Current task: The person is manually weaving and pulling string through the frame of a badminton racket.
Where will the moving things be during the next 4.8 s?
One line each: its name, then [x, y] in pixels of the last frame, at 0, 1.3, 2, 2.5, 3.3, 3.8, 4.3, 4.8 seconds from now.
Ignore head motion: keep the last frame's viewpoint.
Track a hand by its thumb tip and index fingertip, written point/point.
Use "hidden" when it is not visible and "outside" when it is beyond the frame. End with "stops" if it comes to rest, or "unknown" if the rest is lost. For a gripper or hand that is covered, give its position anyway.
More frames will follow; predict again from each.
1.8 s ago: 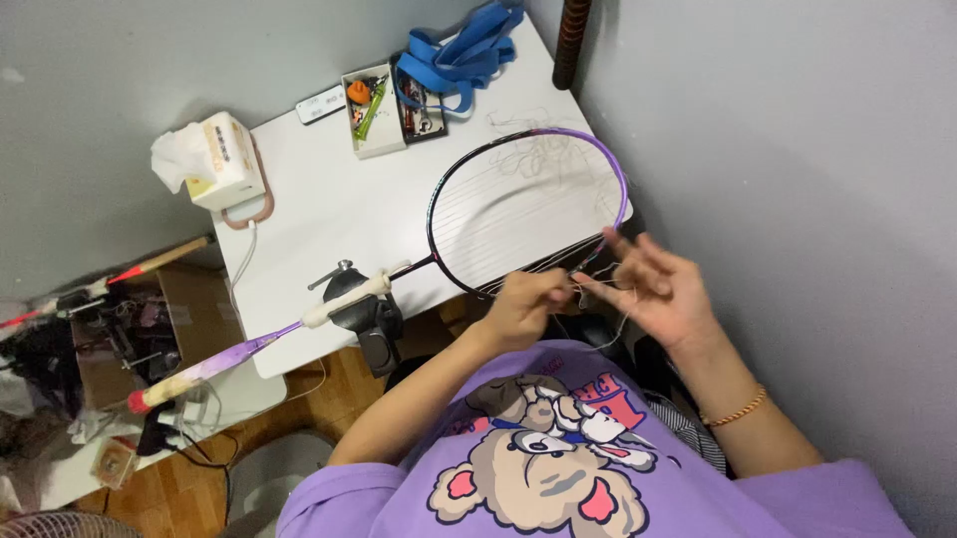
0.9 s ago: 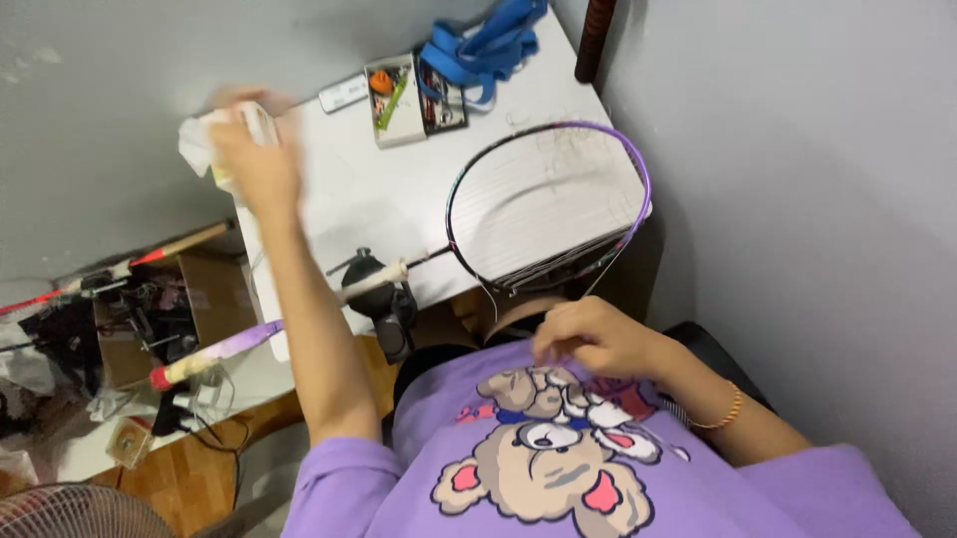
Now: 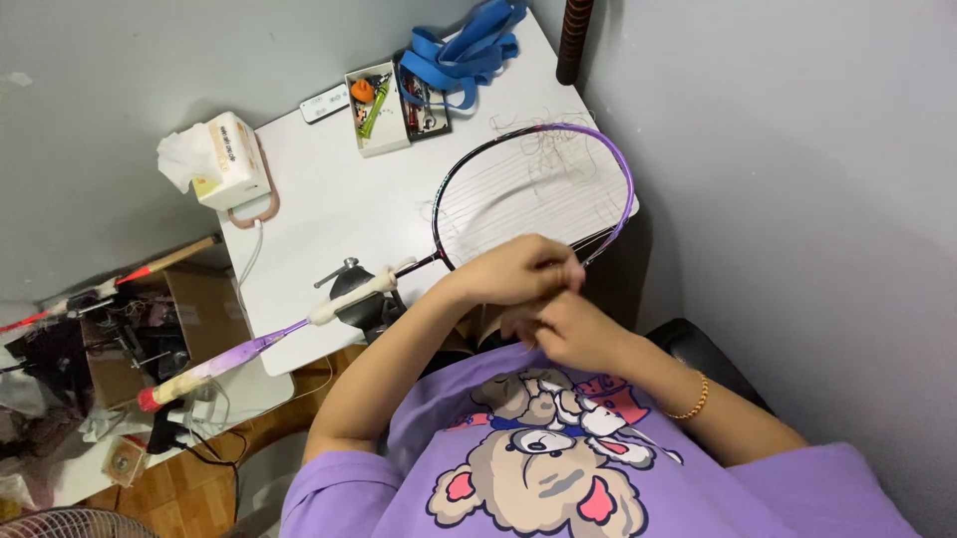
thin white racket string: [556, 263] [523, 279] [507, 273] [540, 262] [535, 275] [506, 264] [525, 262] [534, 264]
left hand: [580, 293]/[574, 295] [177, 89]/[205, 82] outside/[11, 128] [540, 318]/[548, 320] [506, 292]/[483, 256] [2, 236]/[32, 235] [496, 273]/[497, 280] [448, 254]/[450, 232]
right hand: [535, 330]/[511, 336] [529, 394]/[492, 410] [615, 200]/[588, 194] [441, 383]/[420, 391] [454, 379]/[419, 376] [626, 222]/[613, 219] [448, 381]/[433, 378] [630, 218]/[622, 242]

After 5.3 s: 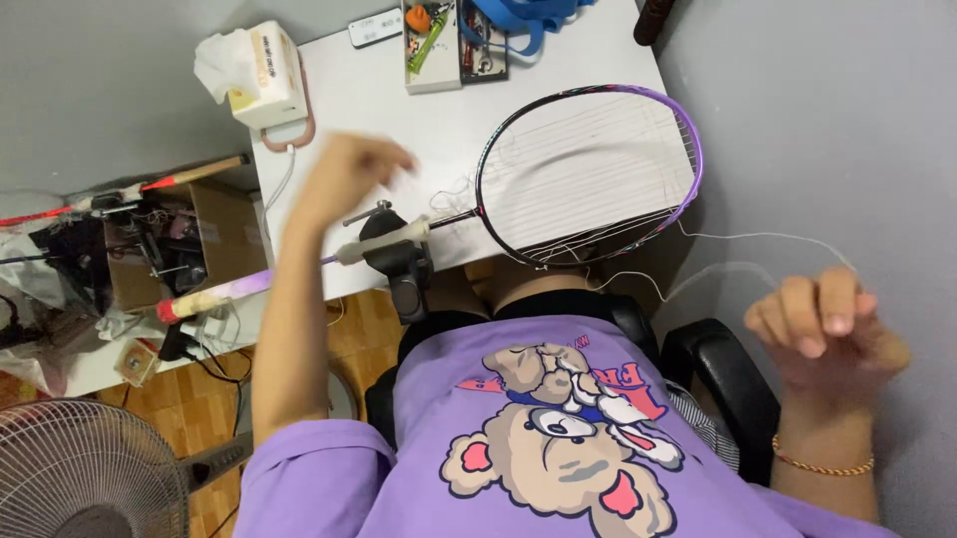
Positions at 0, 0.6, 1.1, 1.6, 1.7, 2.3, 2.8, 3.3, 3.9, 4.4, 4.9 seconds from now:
thin white racket string: [628, 247] [617, 249] [604, 230] [604, 252] [609, 253] [603, 231] [632, 230] [636, 227] [626, 205] [571, 184] [574, 194]
left hand: [392, 165]/[409, 165] [416, 130]/[449, 88] [622, 265]/[615, 249] [654, 306]/[647, 291] [654, 305]/[653, 288] [661, 279]/[658, 256] [651, 241]/[652, 236] [650, 237]/[650, 234] [640, 203]/[636, 199] [579, 91]/[579, 100] [601, 105]/[600, 116]
right hand: [866, 301]/[840, 344] [678, 313]/[670, 323] [636, 260]/[624, 249] [681, 271]/[668, 280] [705, 268]/[688, 275] [672, 260]/[672, 251] [670, 250]/[670, 248] [665, 248]/[668, 244] [656, 226]/[677, 205] [608, 121]/[613, 120] [622, 121]/[627, 108]

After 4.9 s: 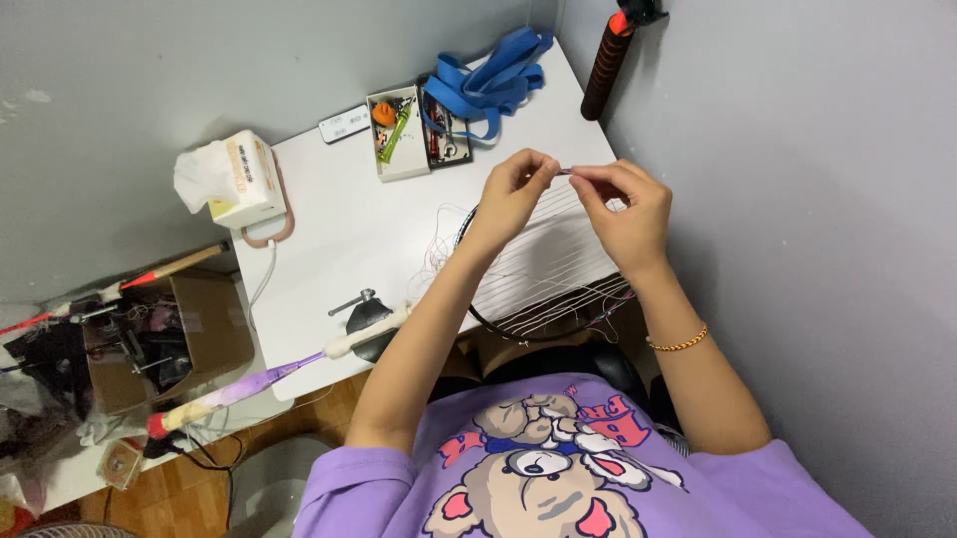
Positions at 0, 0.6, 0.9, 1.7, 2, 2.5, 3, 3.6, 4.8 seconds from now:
thin white racket string: [538, 247] [541, 255] [545, 257] [546, 256] [547, 258] [546, 259] [546, 259] [541, 247] [555, 312]
left hand: [554, 164]/[555, 172] [555, 170]/[560, 162] [553, 180]/[564, 172] [554, 183]/[565, 178] [554, 183]/[565, 178] [553, 181]/[564, 178] [578, 176]/[571, 174] [446, 78]/[459, 58] [369, 140]/[376, 147]
right hand: [573, 180]/[576, 168] [584, 199]/[596, 208] [591, 197]/[602, 207] [583, 200]/[596, 212] [580, 196]/[590, 207] [584, 200]/[596, 212] [578, 197]/[586, 206] [570, 170]/[587, 170] [577, 330]/[563, 317]

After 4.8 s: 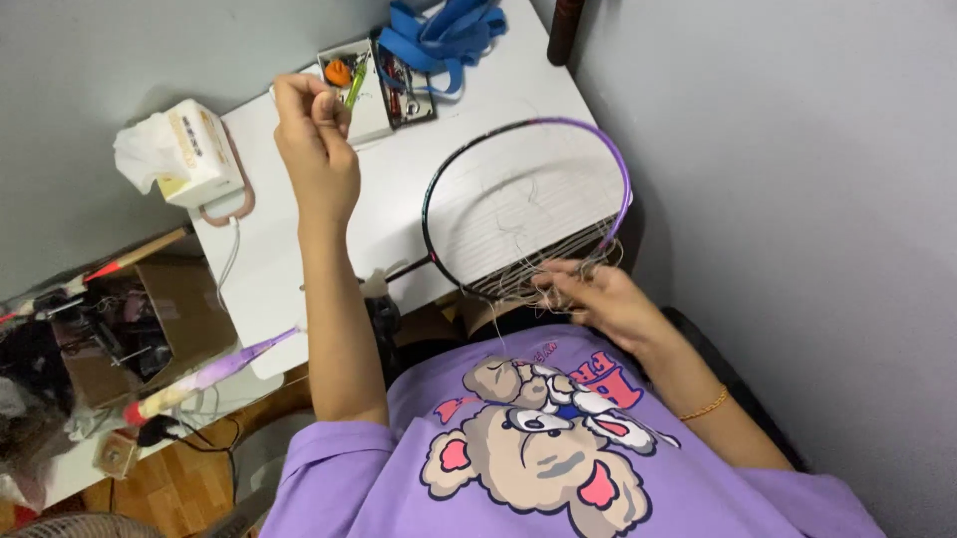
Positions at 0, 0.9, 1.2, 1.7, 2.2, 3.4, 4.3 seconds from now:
thin white racket string: [535, 262] [563, 246] [557, 218] [530, 196] [524, 156] [496, 178] [531, 198]
left hand: [320, 90]/[329, 98] [306, 109]/[316, 111] [282, 65]/[289, 70] [285, 60]/[293, 59] [174, 78]/[179, 75] [282, 123]/[287, 112] [428, 104]/[440, 116]
right hand: [560, 279]/[546, 269] [669, 348]/[644, 289] [604, 182]/[628, 175] [514, 116]/[515, 94] outside [462, 214]/[439, 220] [604, 210]/[613, 178]

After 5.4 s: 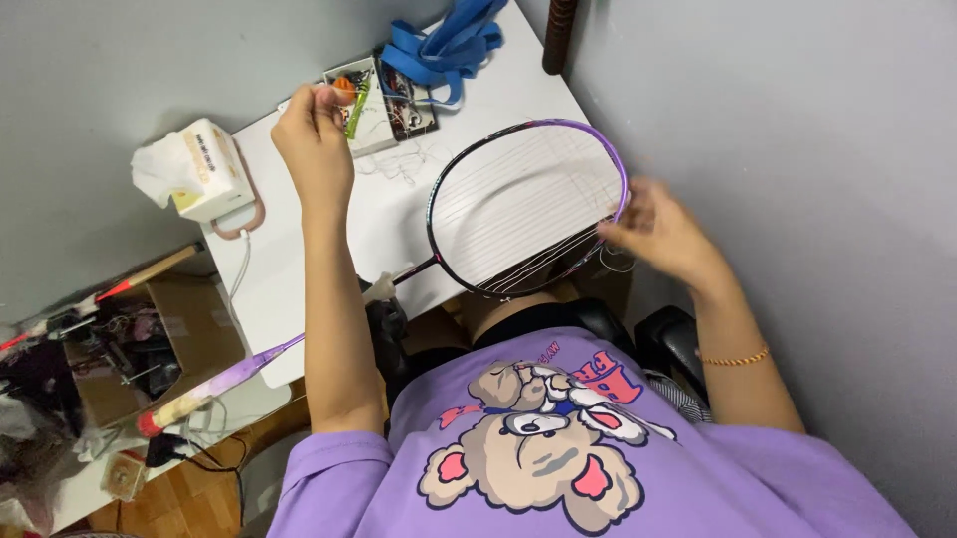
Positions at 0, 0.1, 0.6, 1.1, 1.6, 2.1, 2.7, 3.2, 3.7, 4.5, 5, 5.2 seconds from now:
thin white racket string: [523, 206] [534, 209] [555, 230] [569, 235] [578, 230] [576, 228] [569, 221] [571, 223] stops
left hand: [322, 87]/[342, 102] [344, 106]/[359, 121] [339, 125]/[353, 144] [463, 172]/[448, 149] [587, 256]/[594, 238] [594, 254]/[599, 239] [586, 251]/[582, 214] [582, 251]/[584, 227] [588, 248]/[584, 236] stops
right hand: [605, 222]/[630, 184] [611, 245]/[607, 241] [619, 251]/[612, 252] [611, 259]/[604, 263] [592, 262]/[581, 260] [590, 260]/[578, 255] [595, 254]/[595, 233] [609, 246]/[606, 234] [603, 247]/[604, 242] [607, 245]/[598, 243] [602, 246]/[596, 241] [599, 248]/[600, 234]

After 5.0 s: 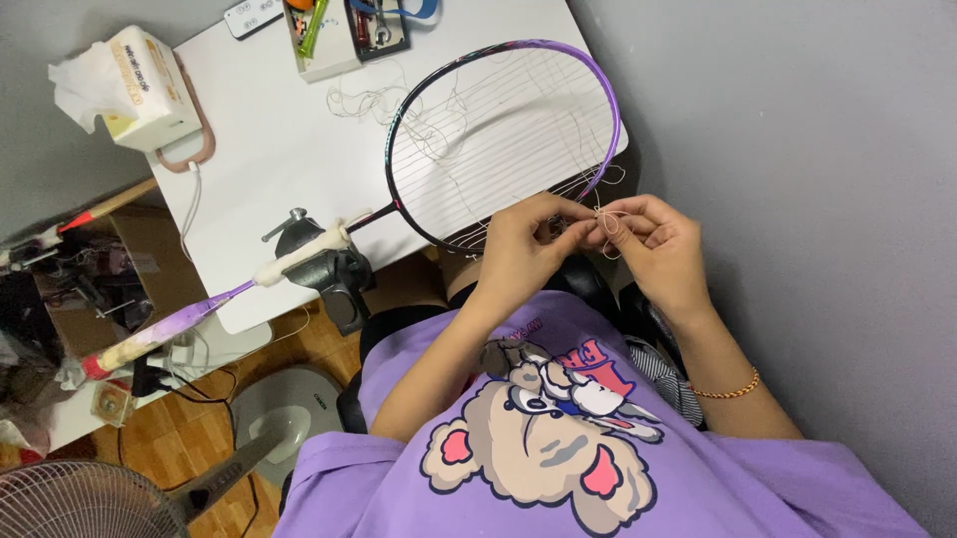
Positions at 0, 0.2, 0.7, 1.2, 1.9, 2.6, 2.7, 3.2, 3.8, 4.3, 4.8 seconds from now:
right hand: [606, 218]/[600, 211] [603, 220]/[605, 203] [606, 221]/[610, 212] [601, 219]/[610, 211] [602, 222]/[601, 211] [595, 217]/[607, 212] [592, 222]/[606, 214] [597, 224]/[601, 213] [586, 242]/[596, 208] [580, 248]/[596, 240] [640, 211]/[656, 214]

